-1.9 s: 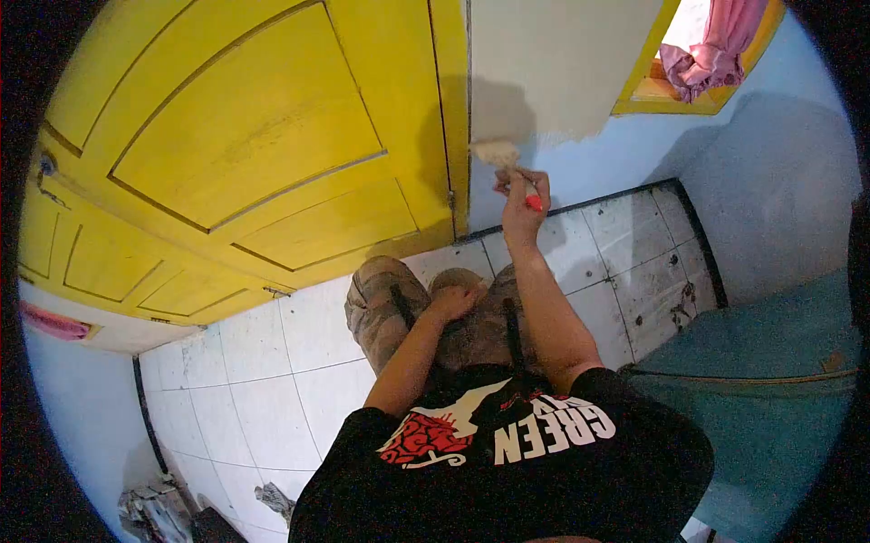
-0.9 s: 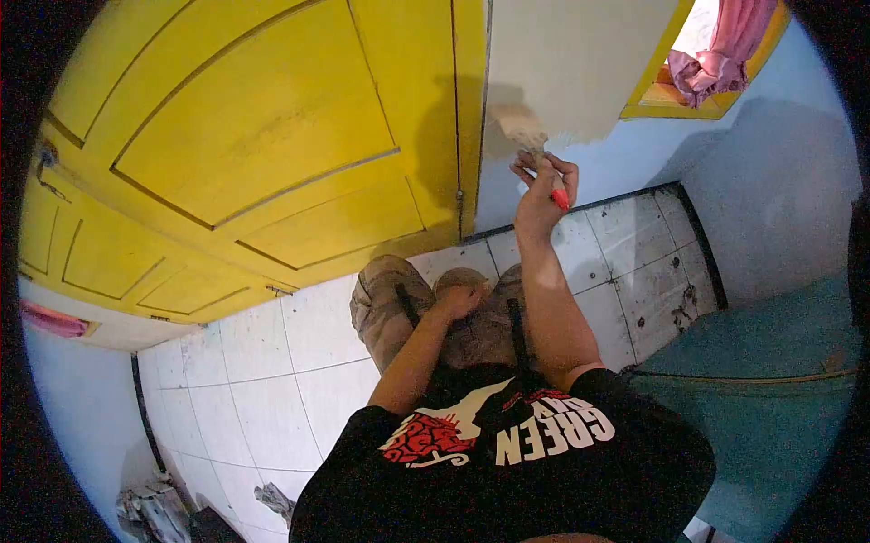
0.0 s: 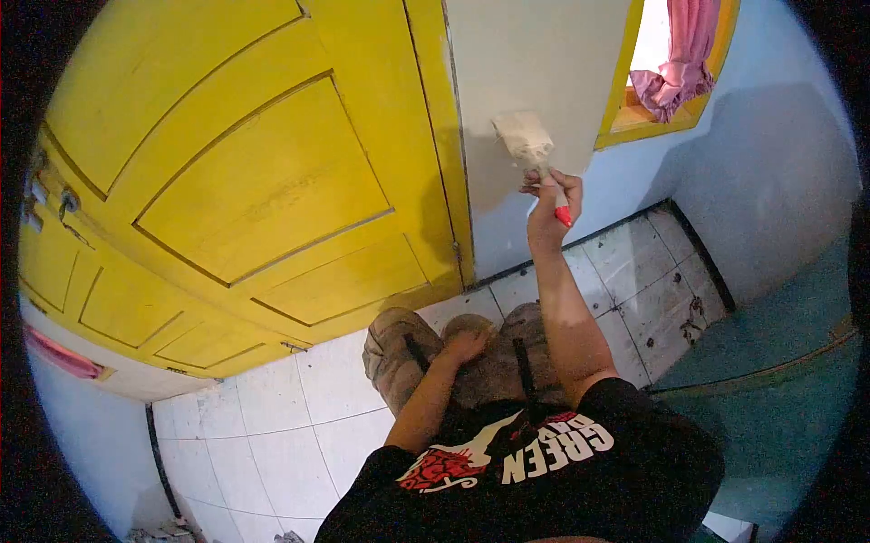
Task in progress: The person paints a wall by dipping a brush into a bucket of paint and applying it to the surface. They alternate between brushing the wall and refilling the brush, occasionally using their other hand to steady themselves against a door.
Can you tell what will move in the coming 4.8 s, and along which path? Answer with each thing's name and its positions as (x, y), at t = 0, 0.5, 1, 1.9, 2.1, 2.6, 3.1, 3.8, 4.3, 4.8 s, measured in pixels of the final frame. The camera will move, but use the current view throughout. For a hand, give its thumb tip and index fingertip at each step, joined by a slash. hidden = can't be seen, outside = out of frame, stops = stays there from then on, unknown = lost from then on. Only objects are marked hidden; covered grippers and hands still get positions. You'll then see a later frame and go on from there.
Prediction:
paintbrush with red-tipped handle: (537, 162) (561, 181) (560, 216) (546, 234) (555, 198) (574, 207) (616, 154) (605, 162) (540, 197) (540, 200)
right hand: (549, 178)/(550, 178) (569, 187)/(571, 191) (570, 223)/(569, 227) (554, 233)/(556, 238) (563, 203)/(563, 208) (582, 217)/(583, 217) (628, 170)/(626, 170) (618, 172)/(620, 174) (554, 216)/(557, 214) (551, 206)/(552, 207)

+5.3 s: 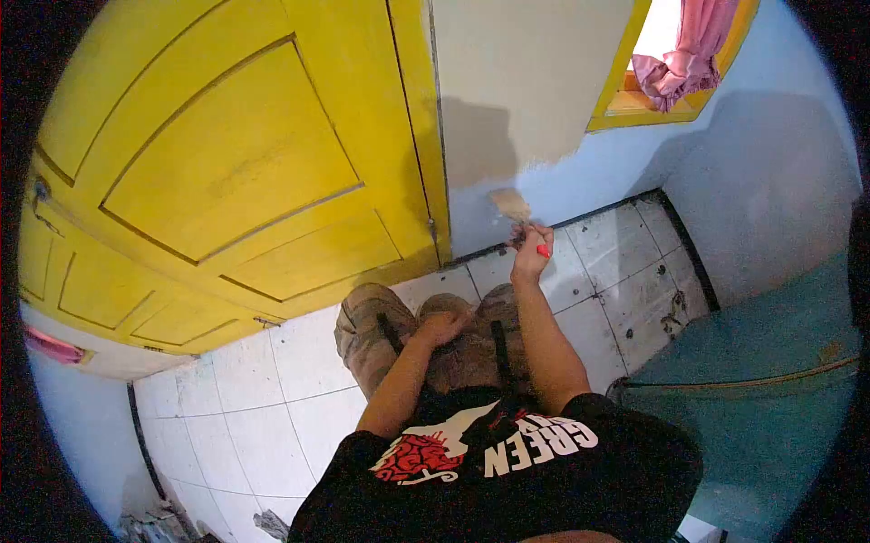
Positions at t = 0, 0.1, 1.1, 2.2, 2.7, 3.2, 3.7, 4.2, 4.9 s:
paintbrush with red-tipped handle: (521, 217) (522, 222) (587, 146) (553, 302) (534, 303) (521, 298) (530, 303) (506, 298) (493, 301)
left hand: (470, 313)/(458, 314) (471, 312)/(459, 315) (466, 315)/(453, 321) (466, 294)/(462, 295) (454, 299)/(452, 298) (452, 294)/(459, 297) (432, 269)/(445, 278) (429, 262)/(456, 276) (459, 275)/(455, 286)
right hand: (531, 228)/(533, 227) (529, 228)/(531, 228) (597, 164)/(596, 163) (567, 303)/(561, 301) (546, 306)/(543, 305) (540, 303)/(539, 301) (553, 302)/(552, 301) (528, 291)/(529, 290) (511, 295)/(508, 291)

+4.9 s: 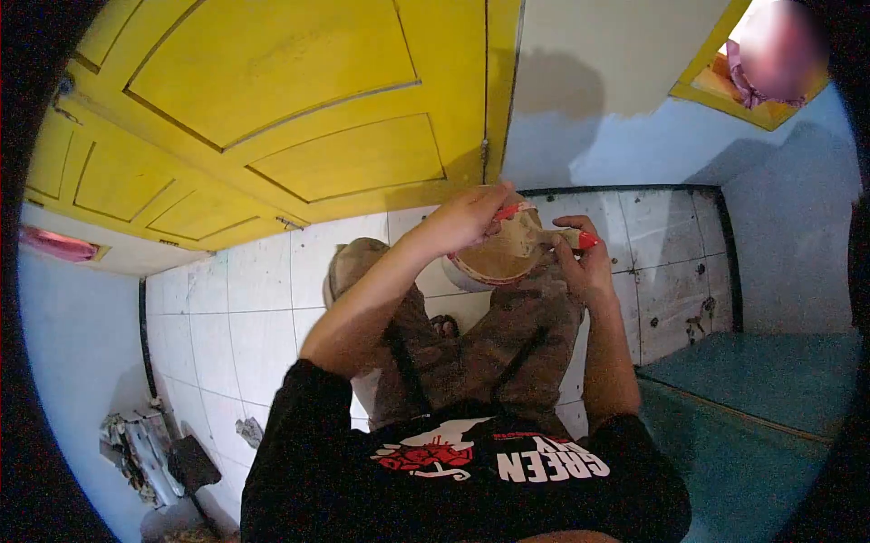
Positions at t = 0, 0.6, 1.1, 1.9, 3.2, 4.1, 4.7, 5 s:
paintbrush with red-tipped handle: (540, 238) (480, 229) (478, 234) (487, 216) (529, 232) (533, 235) stops
small paint bucket: (492, 244) (453, 231) (454, 222) (453, 225) (489, 232) stops
left hand: (512, 195)/(503, 210) (477, 197)/(480, 198) (481, 187)/(478, 191) (469, 182)/(456, 202) (512, 192)/(492, 212) (515, 212)/(515, 207) (519, 214)/(518, 212) (522, 206)/(509, 215)
right hand: (561, 235)/(559, 231) (484, 234)/(489, 224) (473, 240)/(482, 233) (497, 216)/(496, 210) (561, 224)/(551, 226) (563, 226)/(555, 228) stops

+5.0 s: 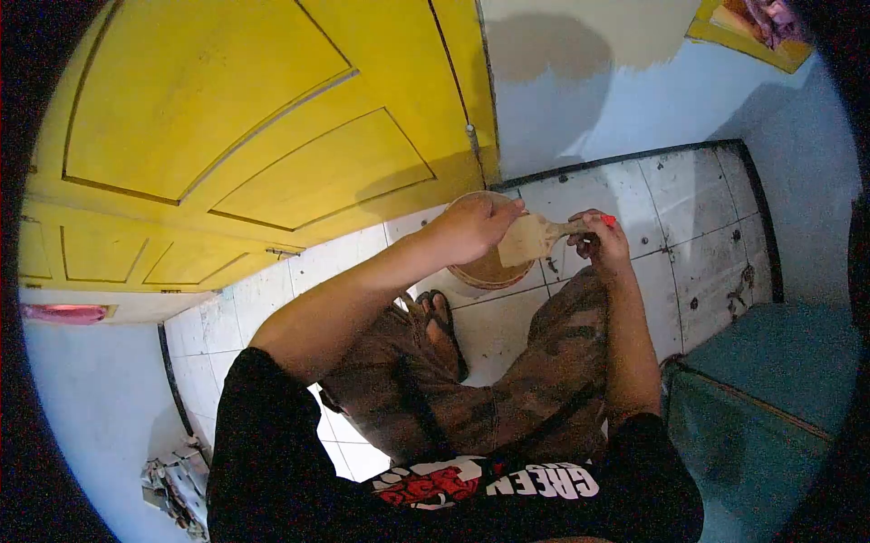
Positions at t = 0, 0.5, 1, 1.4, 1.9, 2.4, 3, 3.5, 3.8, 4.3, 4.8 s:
paintbrush with red-tipped handle: (552, 232) (590, 194) (572, 126) (563, 112) (567, 115) (561, 115) (563, 118) (536, 138) (579, 128) (611, 122) (541, 146)
small paint bucket: (489, 251) (481, 235) (437, 249) (449, 241) (446, 236) (446, 232) (437, 236) (430, 242) (438, 234) (446, 246) (447, 249)
left hand: (523, 208)/(509, 219) (482, 196)/(481, 202) (451, 213)/(444, 222) (465, 202)/(461, 219) (462, 206)/(455, 220) (459, 199)/(453, 213) (445, 210)/(437, 217) (435, 212)/(424, 235) (451, 207)/(445, 205) (456, 231)/(438, 236) (454, 242)/(427, 241)
right hand: (586, 217)/(576, 221) (634, 197)/(618, 194) (621, 146)/(605, 134) (604, 127)/(596, 117) (610, 137)/(604, 123) (601, 135)/(593, 127) (566, 154)/(574, 137) (564, 165)/(563, 151) (610, 160)/(605, 143) (617, 157)/(625, 148) (557, 176)/(564, 160)

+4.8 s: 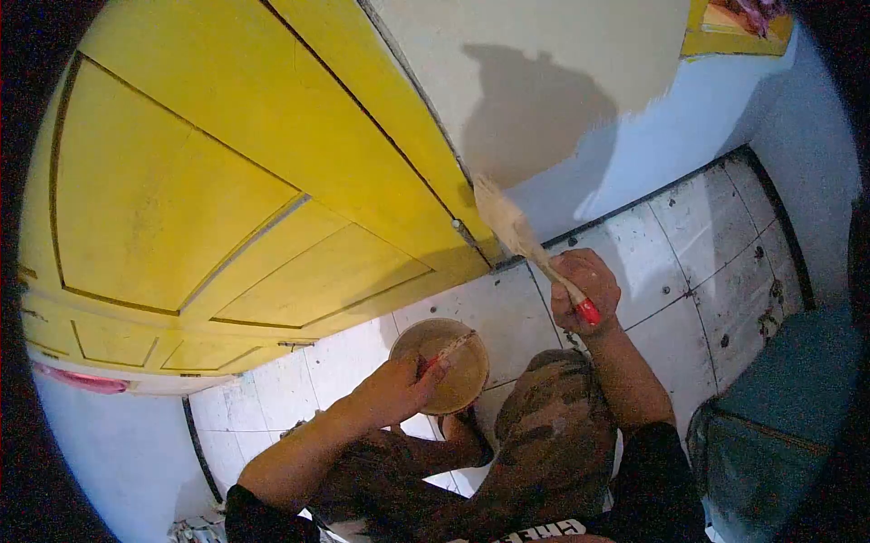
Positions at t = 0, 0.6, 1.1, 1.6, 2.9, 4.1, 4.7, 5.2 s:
paintbrush with red-tipped handle: (529, 246) (564, 220) (655, 188) (563, 224) (706, 134) (732, 118) (708, 124) (743, 133)
small paint bucket: (440, 367) (451, 368) (455, 365) (464, 366) (466, 377) stops
left hand: (444, 364)/(421, 355) (457, 365)/(431, 371) (462, 366)/(433, 381) (469, 368)/(441, 372) (483, 369)/(459, 338) (487, 377)/(464, 346) (489, 376)/(473, 355) (483, 372)/(465, 348)
right hand: (552, 278)/(556, 261) (579, 244)/(582, 232) (669, 222)/(668, 209) (585, 251)/(589, 235) (717, 164)/(718, 149) (750, 148)/(747, 134) (728, 149)/(723, 135) (758, 155)/(754, 145)

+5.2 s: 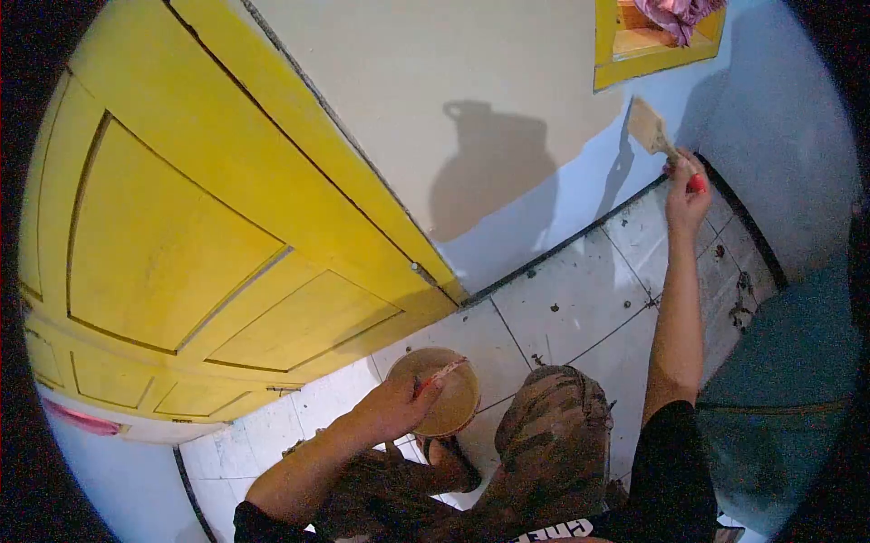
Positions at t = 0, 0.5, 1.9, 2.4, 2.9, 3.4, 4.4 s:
paintbrush with red-tipped handle: (663, 144) (608, 186) (488, 249) (535, 233) (527, 241) (588, 197) (609, 301)
small paint bucket: (434, 391) (435, 390) (431, 385) (433, 385) (433, 389) (430, 389) (458, 372)
left hand: (441, 382)/(428, 368) (443, 385)/(425, 365) (439, 386)/(410, 398) (441, 392)/(409, 400) (438, 393)/(405, 401) (434, 394)/(402, 401) (470, 371)/(469, 347)
right hand: (680, 160)/(676, 152) (625, 213)/(627, 201) (511, 272)/(507, 258) (560, 253)/(556, 241) (538, 266)/(539, 246) (602, 220)/(603, 206) (643, 313)/(625, 313)

